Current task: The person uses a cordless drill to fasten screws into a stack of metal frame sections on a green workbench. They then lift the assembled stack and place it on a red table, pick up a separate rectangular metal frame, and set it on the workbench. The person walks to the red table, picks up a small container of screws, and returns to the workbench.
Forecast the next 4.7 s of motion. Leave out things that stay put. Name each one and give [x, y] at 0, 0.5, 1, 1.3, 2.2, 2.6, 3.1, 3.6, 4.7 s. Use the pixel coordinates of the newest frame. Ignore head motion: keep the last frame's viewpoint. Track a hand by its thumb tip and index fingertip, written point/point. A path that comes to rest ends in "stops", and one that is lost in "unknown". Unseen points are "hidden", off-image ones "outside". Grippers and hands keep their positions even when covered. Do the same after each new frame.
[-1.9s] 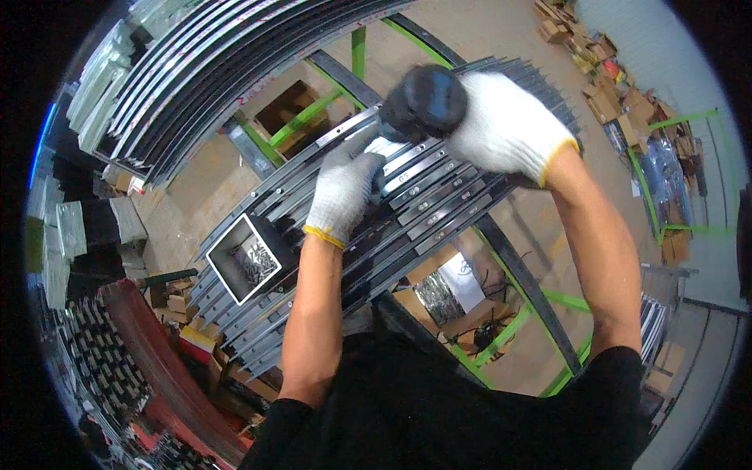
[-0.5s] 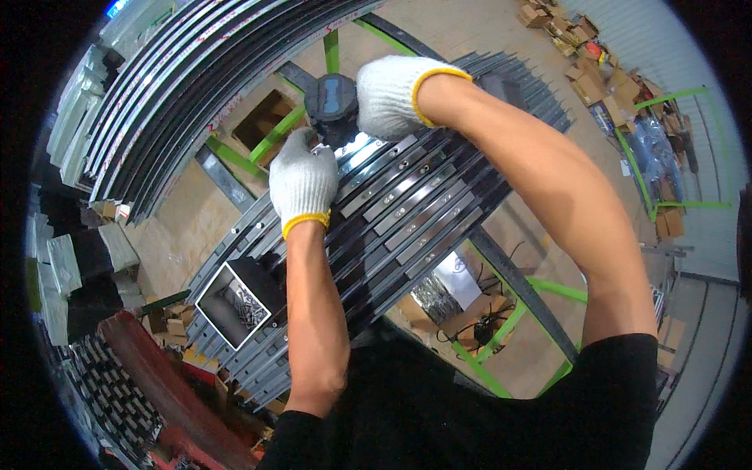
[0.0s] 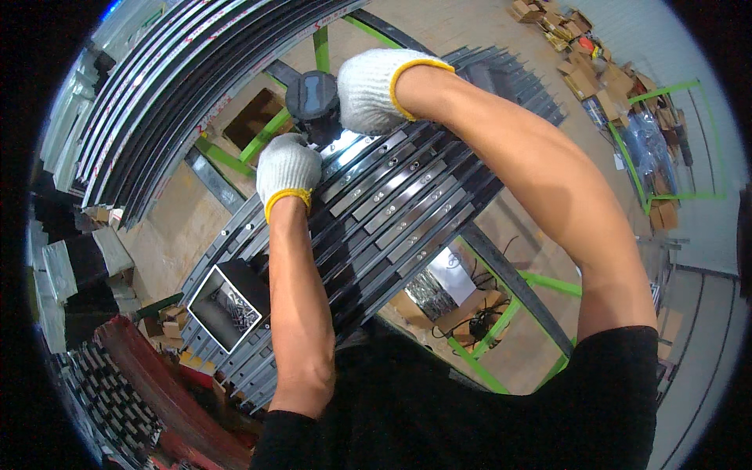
black cordless drill: [315, 102] [320, 98] [329, 106] [307, 109] [498, 318] [475, 317] [463, 310] [471, 291] [299, 104]
left hand: [309, 149]/[300, 147] [311, 149]/[303, 146] [311, 148]/[304, 148] [305, 147]/[294, 149] [391, 250]/[392, 245] [368, 240]/[383, 230] [366, 244]/[389, 233] [383, 240]/[387, 232] [309, 164]/[306, 151]
right hand: [363, 118]/[363, 107] [363, 111]/[368, 99] [371, 115]/[370, 106] [357, 118]/[352, 105] [475, 347]/[493, 306] [454, 349]/[467, 312] [444, 342]/[461, 303] [452, 323]/[460, 284] [341, 116]/[350, 106]

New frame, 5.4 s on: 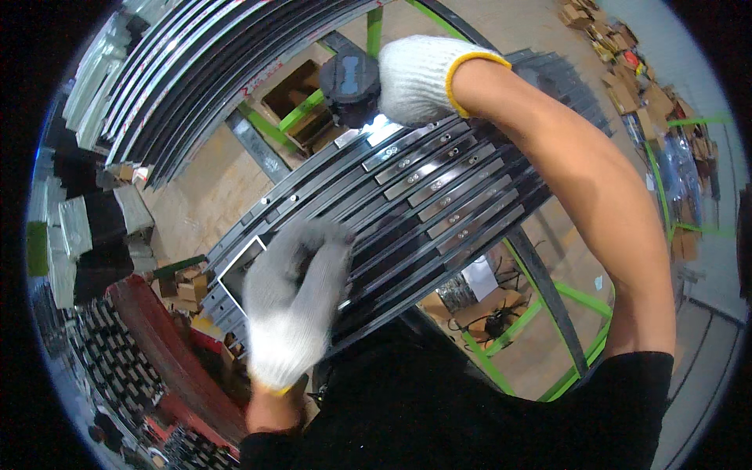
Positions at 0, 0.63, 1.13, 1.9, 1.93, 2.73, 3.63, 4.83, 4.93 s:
black cordless drill: [351, 86] [364, 83] [376, 79] [368, 86] [367, 87] [570, 303] [541, 355] [552, 377] [545, 376]
left hand: [334, 246]/[340, 231] [347, 140]/[331, 139] [347, 138]/[330, 140] [346, 136]/[330, 140] [346, 138]/[331, 138] [336, 145]/[345, 143] [454, 300]/[456, 295] [477, 311]/[482, 291] [481, 309]/[484, 289]
right hand: [403, 102]/[405, 93] [406, 99]/[417, 90] [415, 90]/[420, 84] [439, 95]/[454, 92] [438, 93]/[452, 91] [546, 325]/[559, 291] [515, 373]/[536, 345] [530, 385]/[546, 367] [521, 386]/[537, 367]

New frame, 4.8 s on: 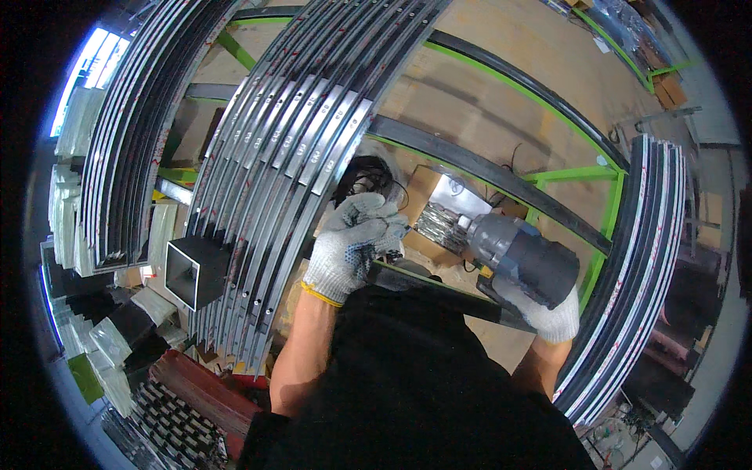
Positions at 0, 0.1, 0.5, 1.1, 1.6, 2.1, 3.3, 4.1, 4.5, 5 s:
black cordless drill: [523, 260] [510, 263] [472, 260] [458, 220] [321, 49] [297, 51] [298, 56] [403, 63] [430, 176] [435, 193]
left hand: [379, 221]/[378, 199] [374, 215]/[372, 195] [355, 204]/[359, 195] [346, 181]/[353, 175] [298, 114]/[302, 99] [309, 111]/[317, 107] [267, 33]/[284, 39] [287, 143]/[291, 130] [285, 160]/[300, 150] [300, 174]/[319, 167]
right hand: [499, 282]/[501, 250] [486, 288]/[487, 254] [456, 286]/[452, 260] [438, 256]/[434, 212] [353, 64]/[354, 52] [333, 48]/[336, 41] [333, 42]/[339, 39] [431, 103]/[384, 72] [419, 217]/[400, 172] [418, 236]/[415, 197]

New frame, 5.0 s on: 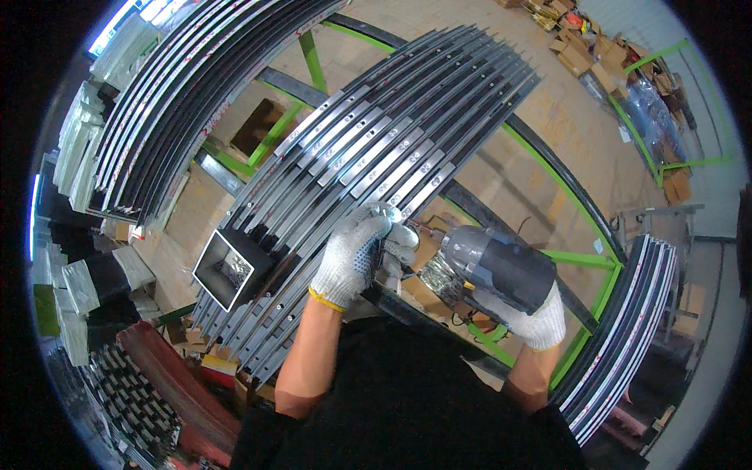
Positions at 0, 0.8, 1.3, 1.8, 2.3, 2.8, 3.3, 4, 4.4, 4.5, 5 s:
black cordless drill: [498, 267] [476, 262] [461, 166] [396, 90] [380, 90] [380, 89] [388, 97] [427, 88] [482, 216] [484, 238] [483, 265]
left hand: [388, 214]/[400, 212] [381, 213]/[389, 215] [376, 164]/[380, 163] [378, 154]/[372, 137] [342, 81]/[354, 99] [351, 75]/[359, 70] [362, 76]/[371, 93] [336, 159]/[340, 145] [358, 186]/[357, 180] [367, 197]/[365, 198] [377, 221]/[381, 217]
right hand: [475, 297]/[481, 265] [454, 294]/[462, 261] [465, 200]/[459, 169] [430, 111]/[431, 101] [411, 102]/[415, 103] [425, 93]/[438, 97] [422, 111]/[423, 103] [455, 118]/[452, 97] [473, 256]/[472, 214] [471, 275]/[479, 231] [467, 295]/[479, 264]

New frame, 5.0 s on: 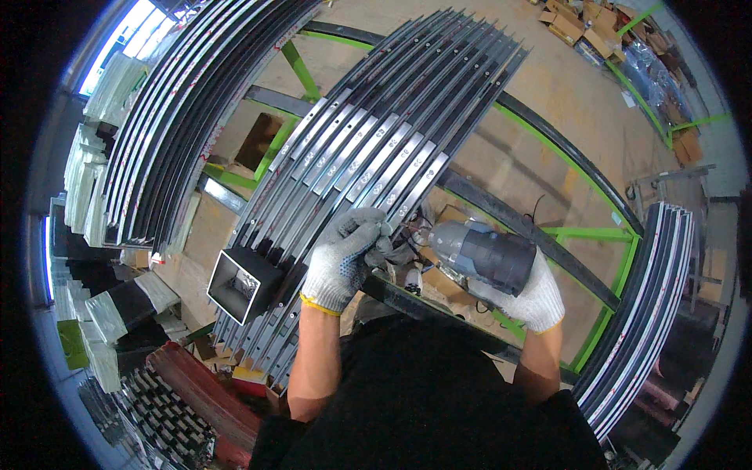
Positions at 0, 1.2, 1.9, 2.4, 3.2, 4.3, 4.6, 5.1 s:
black cordless drill: [484, 255] [371, 84] [342, 86] [337, 86] [395, 79] [516, 278] [491, 284] [469, 275]
left hand: [374, 223]/[379, 217] [351, 149]/[353, 124] [308, 94]/[331, 106] [315, 73]/[331, 79] [325, 177]/[320, 156] [407, 240]/[413, 234] [373, 227]/[394, 223] [374, 225]/[391, 217]
right hand: [470, 287]/[481, 254] [403, 103]/[408, 98] [374, 95]/[384, 91] [388, 80]/[407, 81] [430, 103]/[425, 82] [500, 307]/[511, 274] [473, 318]/[489, 278] [452, 313]/[462, 272]

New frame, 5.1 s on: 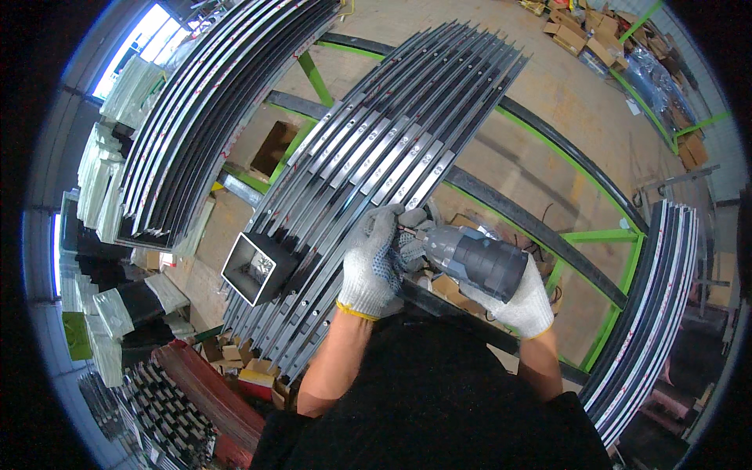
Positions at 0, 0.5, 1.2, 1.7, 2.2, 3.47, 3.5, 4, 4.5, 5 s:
black cordless drill: [476, 260] [458, 186] [358, 82] [347, 86] [345, 82] [510, 211] [513, 220] [538, 360] [491, 381] [460, 419]
left hand: [386, 212]/[402, 206] [379, 185]/[384, 171] [357, 136]/[367, 140] [329, 109]/[339, 114] [327, 71]/[334, 84] [252, 179]/[245, 176] [265, 168]/[258, 165] [329, 138]/[326, 128] [331, 132]/[326, 122] [332, 126]/[325, 117]
right hand: [459, 296]/[469, 258] [453, 214]/[454, 186] [388, 89]/[390, 85] [376, 91]/[384, 85] [381, 83]/[392, 80] [500, 252]/[501, 202] [501, 265]/[504, 215] [493, 380]/[515, 345] [450, 399]/[472, 366] [423, 433]/[447, 402]

